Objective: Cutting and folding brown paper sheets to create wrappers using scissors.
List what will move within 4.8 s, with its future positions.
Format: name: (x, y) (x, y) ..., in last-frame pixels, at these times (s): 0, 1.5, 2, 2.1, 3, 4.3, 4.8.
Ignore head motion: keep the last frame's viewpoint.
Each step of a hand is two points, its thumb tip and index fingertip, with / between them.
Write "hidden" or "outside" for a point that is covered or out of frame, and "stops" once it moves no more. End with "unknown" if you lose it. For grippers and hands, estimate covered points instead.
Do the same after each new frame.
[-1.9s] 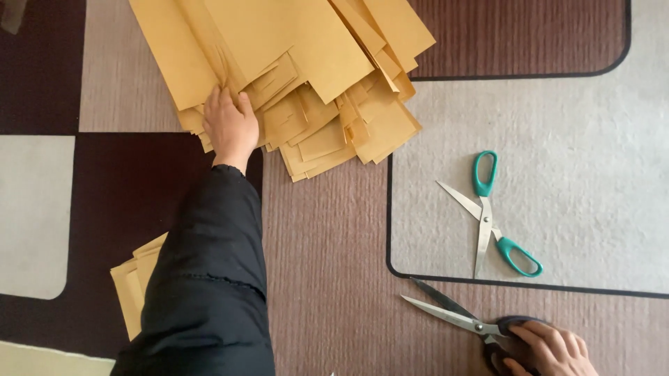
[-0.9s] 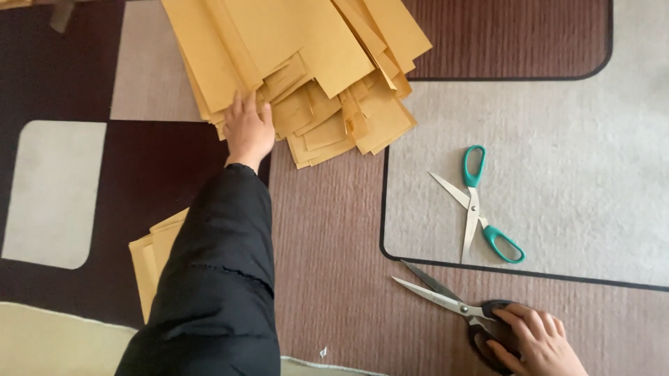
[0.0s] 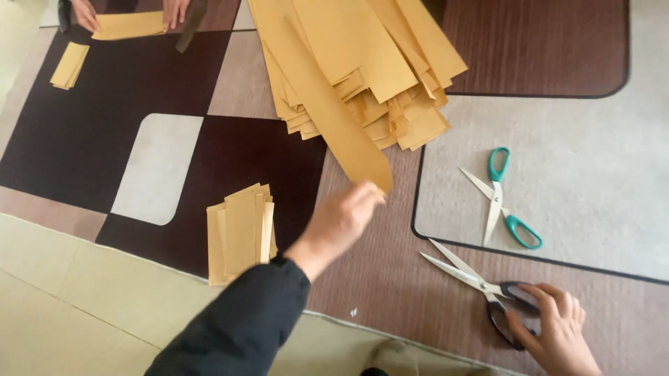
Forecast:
brown paper sheet: (329, 113) (438, 283) (449, 298) (452, 298) (443, 312) (439, 308) (438, 308)
left hand: (374, 201)/(381, 202) (403, 218)/(410, 198) (427, 231)/(410, 193) (415, 242)/(396, 199) (366, 289)/(360, 275) (357, 275)/(359, 279) (358, 275)/(359, 279)
right hand: (509, 320)/(523, 286) (492, 359)/(506, 360) (500, 352)/(512, 362) (510, 336)/(519, 349) (508, 315)/(517, 298) (511, 312)/(524, 305) (512, 314)/(522, 305)

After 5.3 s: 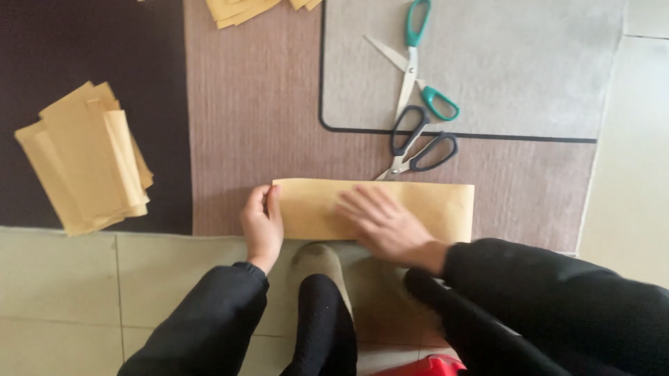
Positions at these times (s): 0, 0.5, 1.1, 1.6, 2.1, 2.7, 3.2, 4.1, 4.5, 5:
black-handled scissors: (401, 164) (401, 164) (401, 164) (455, 84) (480, 70) (480, 70) (480, 70) (480, 70) (480, 70) (473, 76)
teal-handled scissors: (411, 70) (411, 70) (411, 70) (419, 62) (425, 50) stops
brown paper sheet: (372, 211) (380, 210) (366, 206) (340, 185) (362, 164) (385, 166) (405, 169) (316, 172) (326, 169) (340, 165)
left hand: (275, 189)/(277, 191) (290, 192)/(287, 198) (273, 193)/(271, 200) (242, 178)/(241, 186) (264, 169)/(262, 176) (275, 167)/(275, 172) (298, 162)/(299, 173) (202, 177)/(208, 179) (227, 173)/(223, 172) (369, 166)/(361, 133)
right hand: (351, 232)/(335, 206) (360, 220)/(355, 186) (430, 207)/(426, 178) (454, 94)/(473, 63) (363, 177)/(366, 136) (392, 153)/(414, 111) (425, 155)/(440, 114) (467, 140)/(482, 92) (408, 160)/(409, 128) (499, 112)/(503, 72)

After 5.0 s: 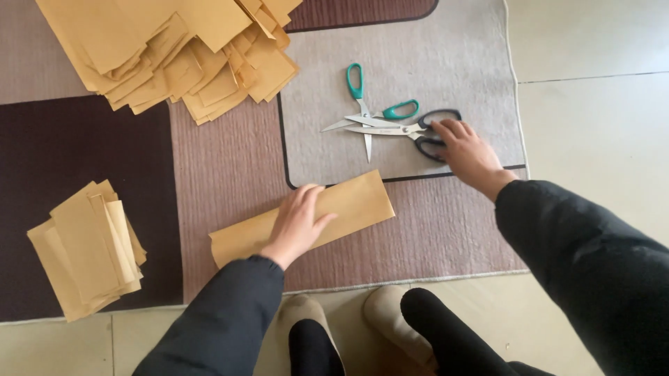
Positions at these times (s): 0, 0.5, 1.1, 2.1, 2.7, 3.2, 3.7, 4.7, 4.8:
black-handled scissors: (408, 129) (412, 198) (417, 218) outside hidden hidden outside outside outside
brown paper sheet: (308, 219) (310, 219) (311, 252) (183, 236) (211, 289) (229, 296) stops
left hand: (334, 216)/(323, 189) (327, 210)/(324, 194) (276, 222)/(262, 212) (110, 215)/(131, 209) (157, 291)/(169, 202) (217, 280)/(230, 263) (217, 279)/(229, 261) (222, 279)/(231, 261) (217, 268)/(230, 257)
right hand: (439, 154)/(432, 123) (420, 233)/(418, 217) (367, 270)/(377, 258) (407, 345)/(385, 369) outside outside outside (357, 343)/(394, 351) (358, 342)/(387, 346)

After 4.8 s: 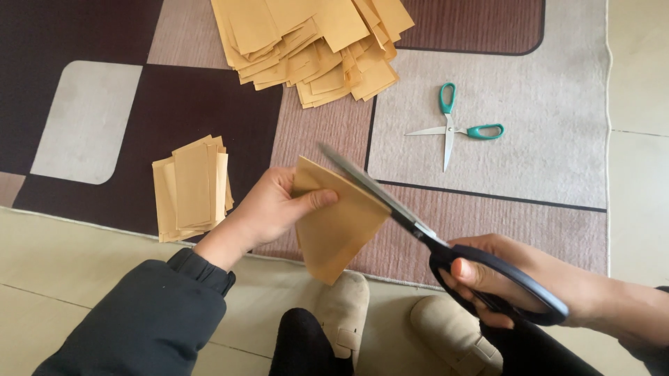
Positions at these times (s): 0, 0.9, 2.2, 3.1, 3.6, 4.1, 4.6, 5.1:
black-handled scissors: (431, 240) (492, 209) (517, 225) stops
brown paper sheet: (334, 221) (282, 181) (399, 229) (392, 255) (396, 254) (399, 269) (403, 280) (400, 278)
left hand: (333, 196)/(338, 195) (217, 135)/(230, 136) (363, 230)/(360, 246) (378, 235)/(376, 211) (391, 248)/(371, 195) (388, 241)/(390, 231) stops
right hand: (455, 269)/(467, 294) (492, 233)/(509, 210) (415, 234)/(401, 226) (415, 226)/(411, 206) (413, 228)/(417, 232) (412, 232)/(417, 235) (415, 237)/(423, 239) (411, 236)/(410, 234)

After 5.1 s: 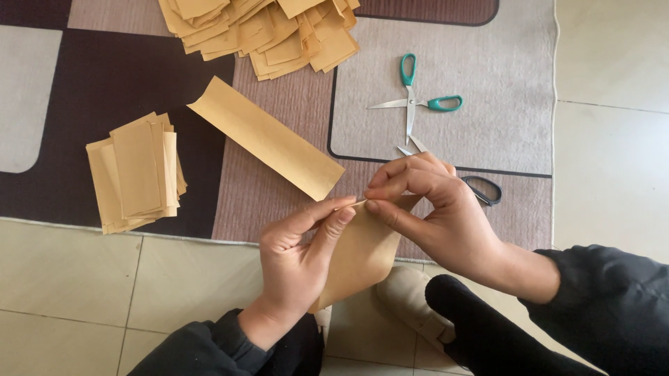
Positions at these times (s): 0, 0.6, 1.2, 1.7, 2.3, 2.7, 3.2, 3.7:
brown paper sheet: (361, 251) (363, 210) (332, 173) (332, 173) (347, 220) (294, 195) (361, 213) (339, 207)
left hand: (348, 217)/(351, 203) (354, 224)/(346, 225) (244, 153)/(257, 161) (272, 133)/(268, 149) (363, 194)/(339, 197) (287, 181)/(265, 186) (338, 196)/(338, 196) (333, 187)/(337, 182)
right hand: (371, 207)/(370, 205) (400, 167)/(402, 169) (414, 148)/(412, 157) (392, 166)/(391, 173) (365, 184)/(372, 183) (422, 159)/(423, 153) (378, 198)/(379, 191) (408, 153)/(384, 152)

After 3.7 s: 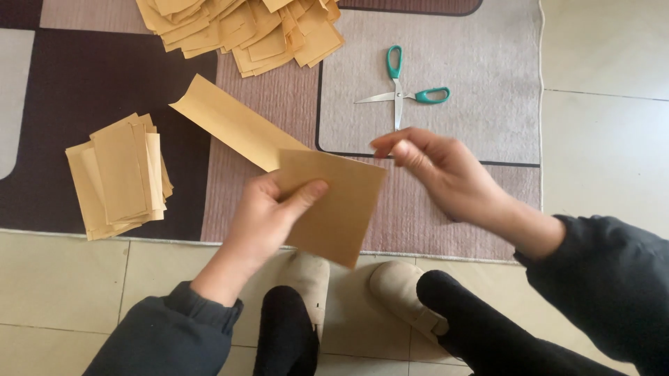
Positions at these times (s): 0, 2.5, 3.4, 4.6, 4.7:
black-handled scissors: hidden (392, 232) (388, 253) (382, 260) (381, 261)
brown paper sheet: (329, 205) (288, 216) (284, 244) (280, 235) (278, 236)
left hand: (322, 184)/(326, 179) (273, 199)/(286, 185) (283, 218)/(290, 212) (279, 225)/(290, 210) (280, 226)/(291, 211)
right hand: (397, 148)/(373, 147) (454, 252)/(418, 293) (441, 267)/(391, 299) (410, 287)/(404, 301) (410, 289)/(405, 300)

